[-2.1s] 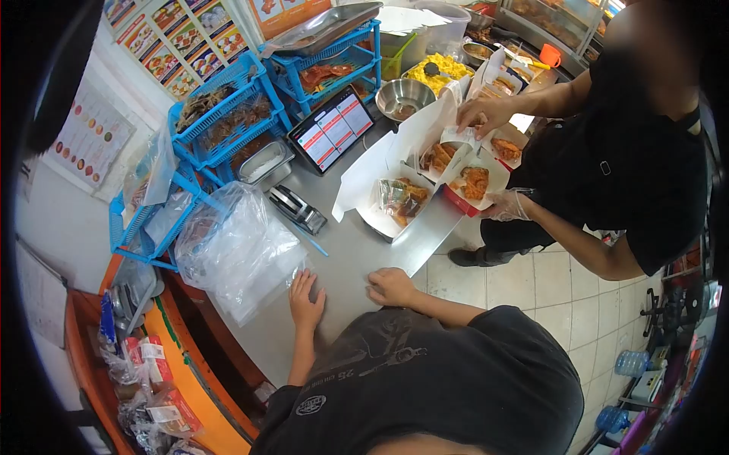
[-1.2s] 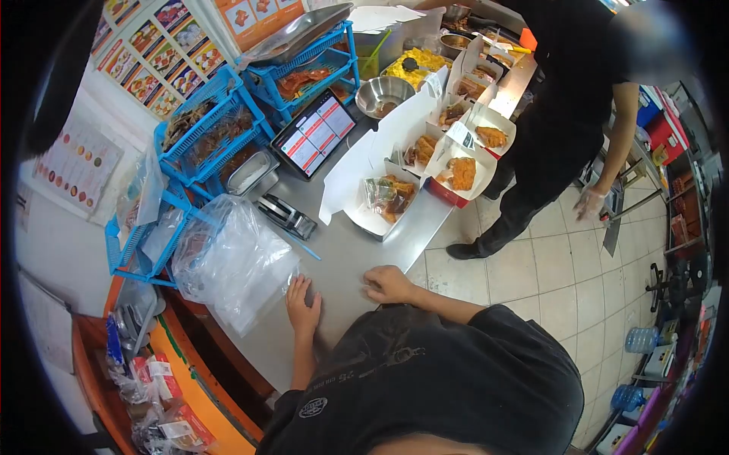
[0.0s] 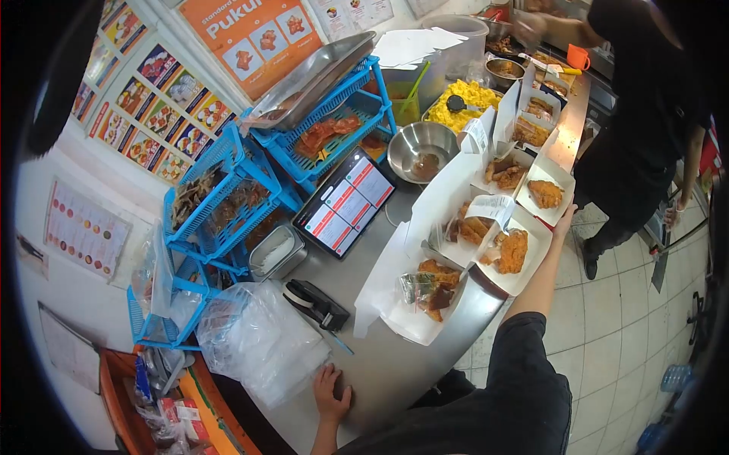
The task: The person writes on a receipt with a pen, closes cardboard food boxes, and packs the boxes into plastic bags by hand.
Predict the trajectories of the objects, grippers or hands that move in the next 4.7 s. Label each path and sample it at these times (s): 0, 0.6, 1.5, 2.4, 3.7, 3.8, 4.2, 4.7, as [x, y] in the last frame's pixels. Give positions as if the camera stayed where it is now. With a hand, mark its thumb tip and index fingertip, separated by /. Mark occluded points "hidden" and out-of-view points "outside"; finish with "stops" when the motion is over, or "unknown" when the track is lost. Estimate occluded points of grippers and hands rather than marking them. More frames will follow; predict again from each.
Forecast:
small clear packet of greens: hidden [541, 214] [530, 242] stops
left hand: [350, 389]/[339, 374] [349, 389]/[340, 374] [348, 389]/[338, 375] [347, 390]/[339, 377] [357, 395]/[334, 392] [359, 395]/[334, 392] [360, 395]/[347, 390] [359, 394]/[339, 390]
right hand: [577, 204]/[568, 190] [580, 227]/[563, 211] [535, 229]/[539, 223] [536, 285]/[525, 284] [400, 387]/[410, 385] stops

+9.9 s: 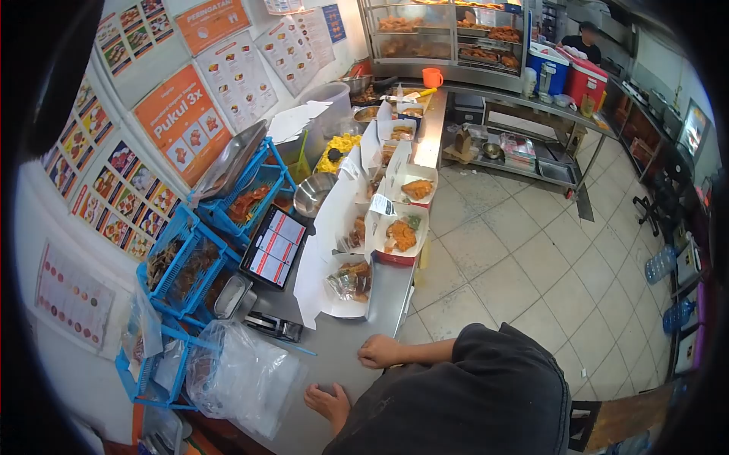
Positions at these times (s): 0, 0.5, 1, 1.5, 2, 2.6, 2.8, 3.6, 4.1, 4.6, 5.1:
orange Mang Katsu box with sauced chicken and greens: [346, 284] [346, 284] [346, 284] [346, 284] [346, 284] [346, 284] [346, 284] [346, 284] [352, 289] [337, 322] [335, 345]
left hand: [336, 386]/[319, 385] [336, 386]/[321, 385] [336, 387]/[320, 382] [333, 384]/[321, 384] [333, 384]/[320, 384] [332, 385]/[321, 385] [331, 385]/[321, 386] [329, 377]/[320, 377] [356, 330]/[344, 316] [324, 359]/[318, 352] [318, 371]/[311, 371]
right hand: [362, 360]/[368, 356] [362, 360]/[369, 357] [362, 360]/[368, 357] [360, 359]/[367, 357] [359, 357]/[368, 355] [359, 358]/[364, 356] [358, 358]/[364, 357] [360, 357]/[368, 355] [360, 359]/[360, 355] [372, 326]/[375, 325] [350, 316]/[349, 315]

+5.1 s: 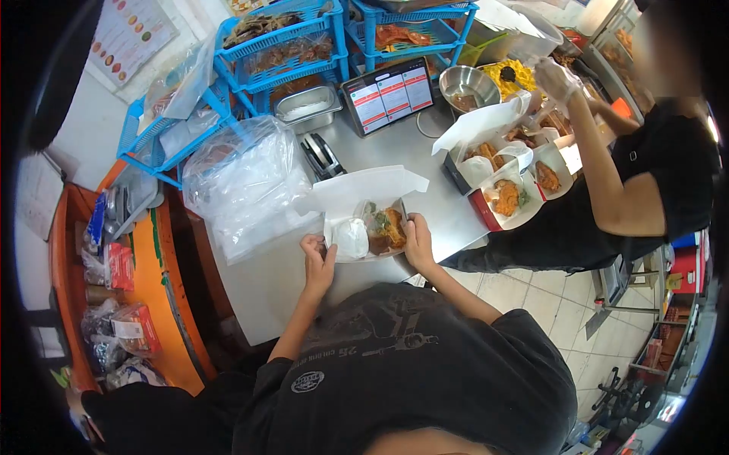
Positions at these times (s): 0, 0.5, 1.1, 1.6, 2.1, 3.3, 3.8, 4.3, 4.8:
orange Mang Katsu box with sauced chicken and greens: [367, 231] [368, 227] [377, 214] stops
white printed receipt: [518, 154] [518, 154] [509, 140] [480, 104] [361, 210] [309, 263] [308, 263] [296, 260] [295, 258]
light blue pen: [327, 208] [327, 208] [327, 208] [327, 208] hidden hidden [308, 235] [315, 252] [312, 265]
left hand: [332, 244]/[325, 238] [332, 239]/[324, 235] [324, 234]/[312, 228] [338, 230]/[332, 223] [339, 195]/[345, 181] [313, 279]/[298, 258] [314, 281]/[296, 257] [307, 278]/[285, 255] [306, 278]/[284, 255]
right hand: [409, 223]/[407, 219] [417, 213]/[419, 209] [515, 106]/[516, 111] [486, 104]/[491, 104] [370, 226]/[383, 195] [308, 222]/[308, 209] [314, 253]/[315, 244] [309, 244]/[307, 253] [300, 266]/[304, 267]

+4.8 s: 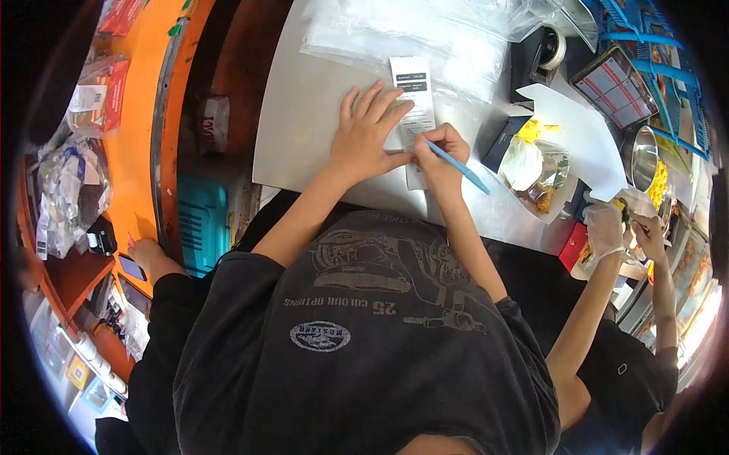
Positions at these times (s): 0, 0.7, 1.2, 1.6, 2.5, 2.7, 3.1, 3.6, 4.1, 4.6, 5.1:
orange Mang Katsu box with sauced chicken and greens: [531, 168] [531, 168] [531, 168] [531, 168] [531, 168] [531, 168] [531, 168] [531, 168] [505, 182] [501, 186] [486, 181]
light blue pen: [457, 165] [473, 167] [465, 169] [461, 167] [453, 175] [452, 177] [452, 176] [428, 135] [432, 130] stops
left hand: [411, 155]/[412, 106] [412, 158]/[419, 108] [412, 158]/[417, 108] [414, 161]/[416, 108] [414, 158]/[416, 107] [413, 158]/[415, 108] [413, 161]/[415, 105] [432, 158]/[442, 98] [581, 137]/[589, 138] [565, 172]/[569, 164] [493, 174]/[466, 162]
right hand: [419, 137]/[425, 144] [439, 135]/[442, 137] [431, 138]/[435, 143] [422, 140]/[427, 141] [426, 143]/[430, 149] [422, 146]/[426, 151] [419, 144]/[422, 154] [567, 171]/[593, 167] [603, 204]/[612, 190] [581, 215]/[590, 199] [531, 227]/[540, 221]

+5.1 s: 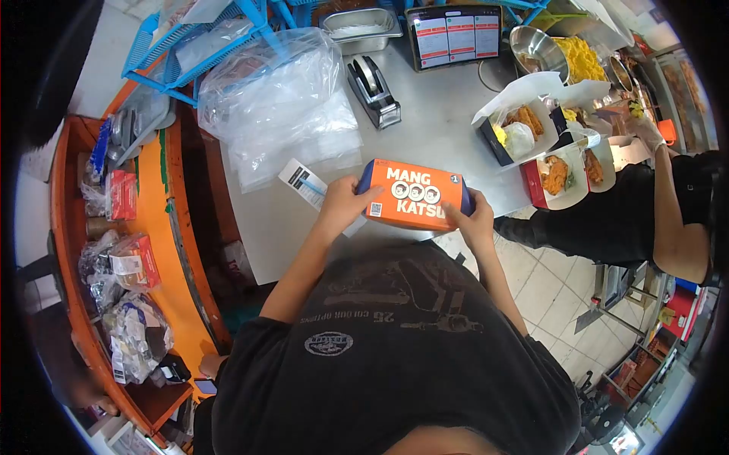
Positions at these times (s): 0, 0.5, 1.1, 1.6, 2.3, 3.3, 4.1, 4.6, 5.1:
orange Mang Katsu box with sauced chicken and greens: [415, 196] [408, 188] [411, 181] [399, 167] [396, 177] [394, 164] [398, 184] stops
cardboard food box with katsu strips: [518, 133] [518, 133] [518, 133] [518, 133] [518, 133] [518, 133] [467, 112] [416, 138] [395, 167]
left hand: [379, 191]/[362, 197] [369, 179]/[363, 177] [377, 216]/[380, 188] [389, 197]/[384, 188] [406, 203]/[402, 201] [449, 185]/[457, 163] [432, 108]/[434, 101] [371, 170]/[359, 167] [322, 170]/[297, 152]
right hand: [446, 204]/[464, 191] [440, 207]/[452, 176] [450, 215]/[446, 188] [445, 175]/[437, 154] [402, 116]/[404, 119] [467, 198]/[479, 177] [497, 139]/[496, 139] [477, 155]/[471, 146] [468, 162]/[476, 142]

